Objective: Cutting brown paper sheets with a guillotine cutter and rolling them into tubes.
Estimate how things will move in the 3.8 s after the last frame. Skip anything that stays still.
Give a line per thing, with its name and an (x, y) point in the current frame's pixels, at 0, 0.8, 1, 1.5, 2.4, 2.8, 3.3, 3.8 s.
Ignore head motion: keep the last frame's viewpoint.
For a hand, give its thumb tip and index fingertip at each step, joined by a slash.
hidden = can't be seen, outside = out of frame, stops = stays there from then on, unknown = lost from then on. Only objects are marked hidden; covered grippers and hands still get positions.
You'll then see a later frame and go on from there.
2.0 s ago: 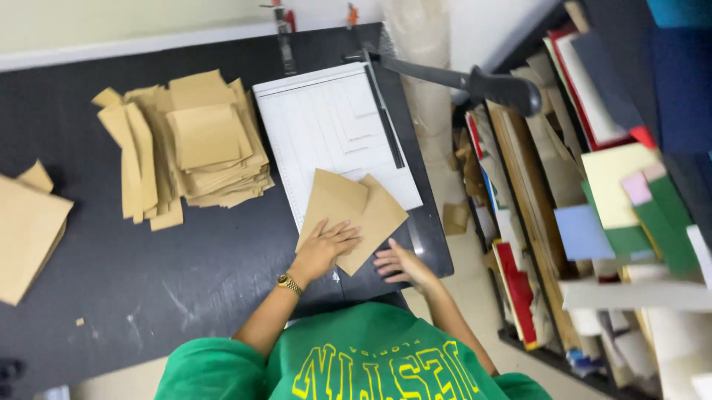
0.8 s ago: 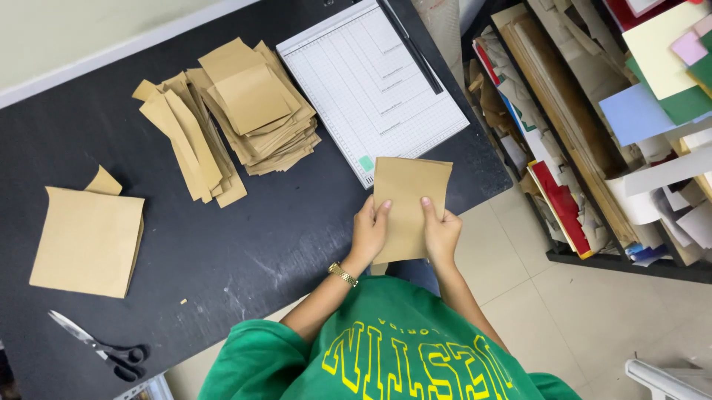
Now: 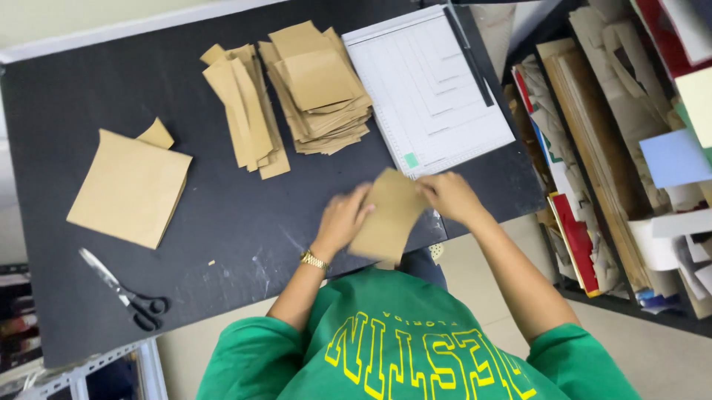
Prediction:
small cut brown paper sheets: (389, 216) (356, 221) (366, 222) (363, 242) (389, 250) (406, 264) (410, 279) (396, 269)
left hand: (370, 205)/(368, 184) (346, 250)/(352, 248) (345, 247)/(351, 244) (336, 269)/(337, 259) (375, 260)/(373, 265) (389, 270)/(388, 270) (403, 272)/(400, 270) (388, 266)/(388, 266)
right hand: (424, 187)/(421, 189) (367, 253)/(359, 247) (355, 267)/(356, 245) (341, 271)/(350, 264) (380, 274)/(382, 277) (401, 286)/(404, 277) (412, 285)/(416, 279) (400, 282)/(404, 271)

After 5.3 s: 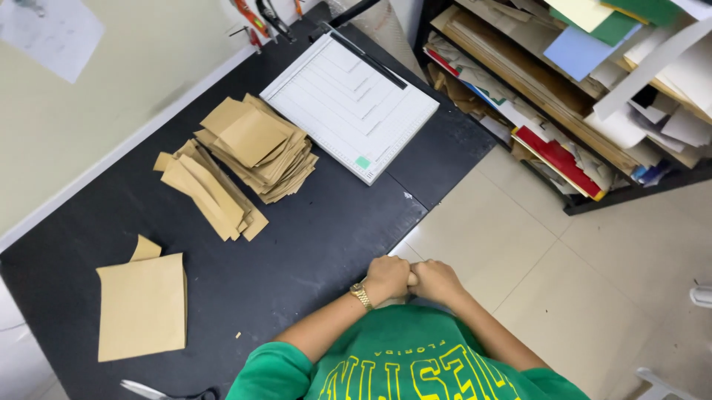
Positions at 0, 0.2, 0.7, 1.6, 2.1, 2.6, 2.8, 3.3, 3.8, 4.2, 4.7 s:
small cut brown paper sheets: (412, 279) (405, 276) (414, 276) (398, 286) (401, 283) (409, 293) (420, 303) (412, 311) (391, 293) (377, 254) (362, 255)
left hand: (407, 283)/(401, 274) (401, 281)/(396, 273) (404, 278)/(402, 270) (390, 285)/(388, 283) (394, 281)/(392, 281) (407, 294)/(402, 293) (414, 299)/(409, 301) (411, 323)/(404, 314) (394, 276)/(397, 277) (355, 244)/(360, 235) (298, 249)/(333, 241)
right hand: (410, 288)/(413, 278) (408, 285)/(410, 276) (411, 285)/(417, 279) (403, 298)/(403, 288) (399, 292)/(405, 288) (413, 298)/(414, 299) (417, 311)/(425, 315) (414, 320)/(418, 316) (404, 298)/(397, 263) (400, 280)/(393, 272) (414, 272)/(398, 268)

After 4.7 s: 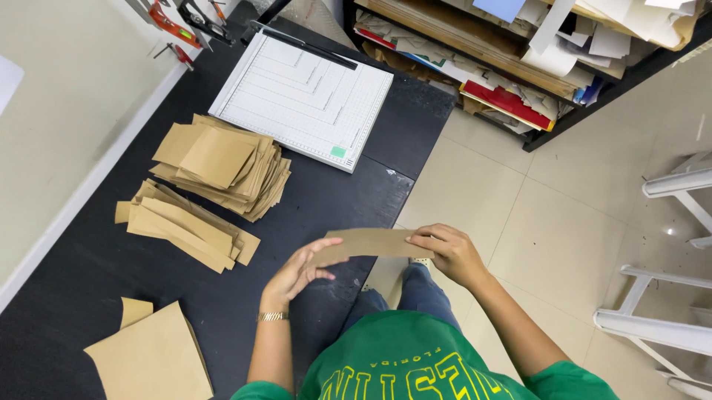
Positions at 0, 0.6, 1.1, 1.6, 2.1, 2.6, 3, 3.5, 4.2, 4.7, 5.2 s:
small cut brown paper sheets: (373, 243) (336, 255) (206, 145) (235, 161) (212, 159) stops
large creased brown paper sheet: (151, 358) (151, 358) (151, 358) (151, 358) (151, 358) (147, 369) (130, 378) outside (234, 298) (317, 293) (335, 269)
narrow brown paper strip: (136, 311) (136, 311) (136, 311) (136, 311) (136, 311) (136, 311) (136, 311) (136, 311) (136, 311) (136, 311) (169, 319)
left hand: (309, 257)/(338, 239) (285, 251)/(286, 253) (179, 152)/(176, 133) (241, 171)/(229, 156) (218, 167)/(203, 153) (201, 362)/(143, 372) (166, 394)/(154, 384) outside (253, 332)/(195, 375) (211, 361)/(167, 378) (115, 348)/(103, 345)
right hand: (426, 244)/(411, 244) (384, 253)/(384, 256) (245, 167)/(257, 163) (333, 199)/(339, 194) (392, 195)/(396, 190) (372, 197)/(372, 194) (363, 201)/(362, 199) (357, 202)/(355, 199) (321, 247)/(317, 231) (358, 237)/(350, 227) (385, 223)/(380, 212)

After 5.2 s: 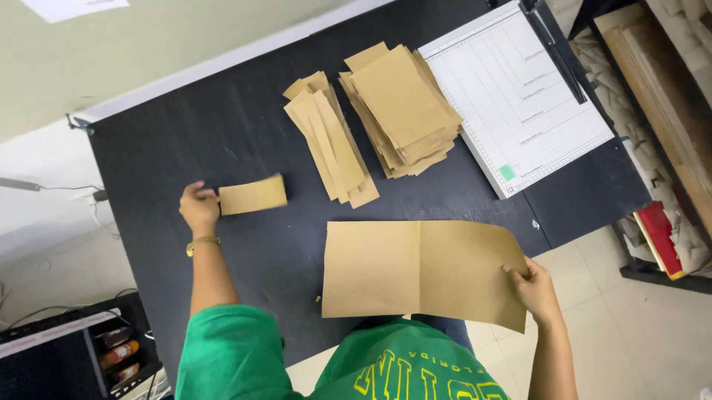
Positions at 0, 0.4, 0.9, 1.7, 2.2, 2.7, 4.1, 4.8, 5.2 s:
large creased brown paper sheet: (421, 268) (414, 264) (410, 268) (423, 266) (451, 261) (456, 259) outside outside outside
narrow brown paper strip: (251, 196) (259, 194) (296, 151) (314, 129) (312, 145) stops
left hand: (207, 192)/(200, 183) (255, 191)/(215, 189) (280, 137)/(271, 129) (322, 117)/(310, 108) (452, 279)/(453, 233) (461, 289)/(454, 242) outside outside outside
right hand: (503, 269)/(503, 255) (501, 271)/(496, 267) (494, 270)/(488, 263) (505, 265)/(506, 259) (533, 264)/(547, 246) (503, 299)/(503, 302) outside outside outside

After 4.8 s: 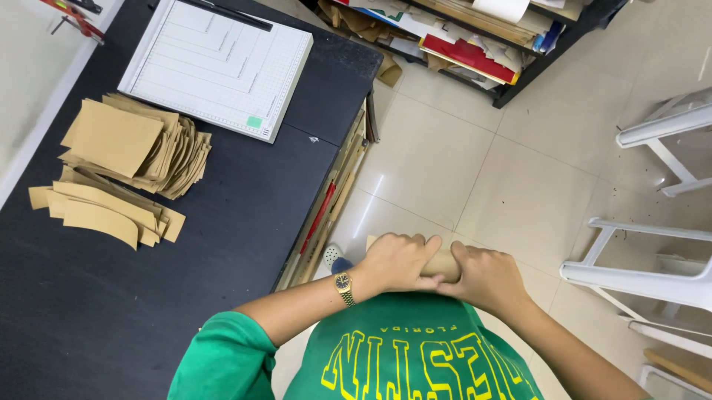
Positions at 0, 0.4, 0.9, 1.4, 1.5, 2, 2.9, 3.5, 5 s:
large creased brown paper sheet: (438, 264) (443, 276) (415, 271) (395, 271) (396, 265) (407, 284) (397, 269) (397, 290) (367, 277)
left hand: (437, 281)/(428, 248) (415, 281)/(442, 252) (412, 294)/(416, 278) (408, 294)/(407, 273) (395, 287)/(399, 250) (391, 290)/(396, 280) (381, 283)/(383, 263) (375, 309)/(387, 283) (351, 277)/(358, 273)
right hand: (439, 284)/(462, 265) (439, 300)/(451, 297) (431, 291)/(428, 254) (404, 281)/(411, 256) (404, 285)/(409, 263) (401, 313)/(399, 290) (409, 286)/(409, 268) (419, 313)/(415, 293) (377, 291)/(379, 280)

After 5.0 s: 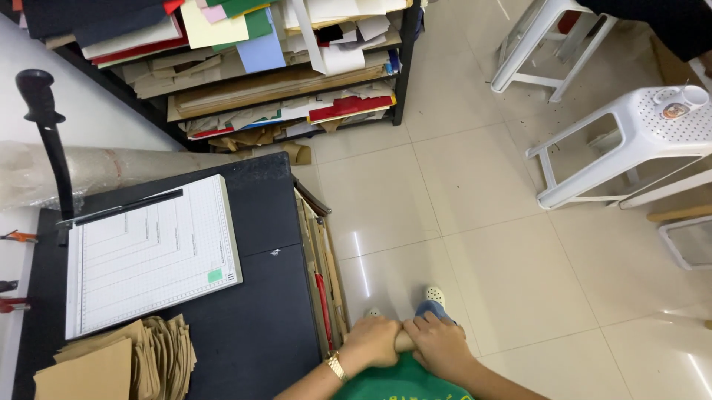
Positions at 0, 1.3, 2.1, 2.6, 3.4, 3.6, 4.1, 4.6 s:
large creased brown paper sheet: (403, 340) (411, 343) (412, 325) (403, 320) (406, 306) (415, 293) (418, 299) (410, 275)
left hand: (389, 351)/(393, 343) (392, 354)/(396, 346) (401, 349)/(394, 338) (398, 338)/(395, 322) (399, 315)/(402, 300) (410, 321)/(402, 303) (399, 319)/(394, 312) (395, 281)/(398, 277)
right hand: (419, 346)/(414, 334) (417, 360)/(419, 340) (410, 338)/(416, 323) (417, 335)/(413, 315) (425, 318)/(422, 300) (421, 304)/(413, 287) (415, 302)/(411, 297) (419, 294)/(422, 290)

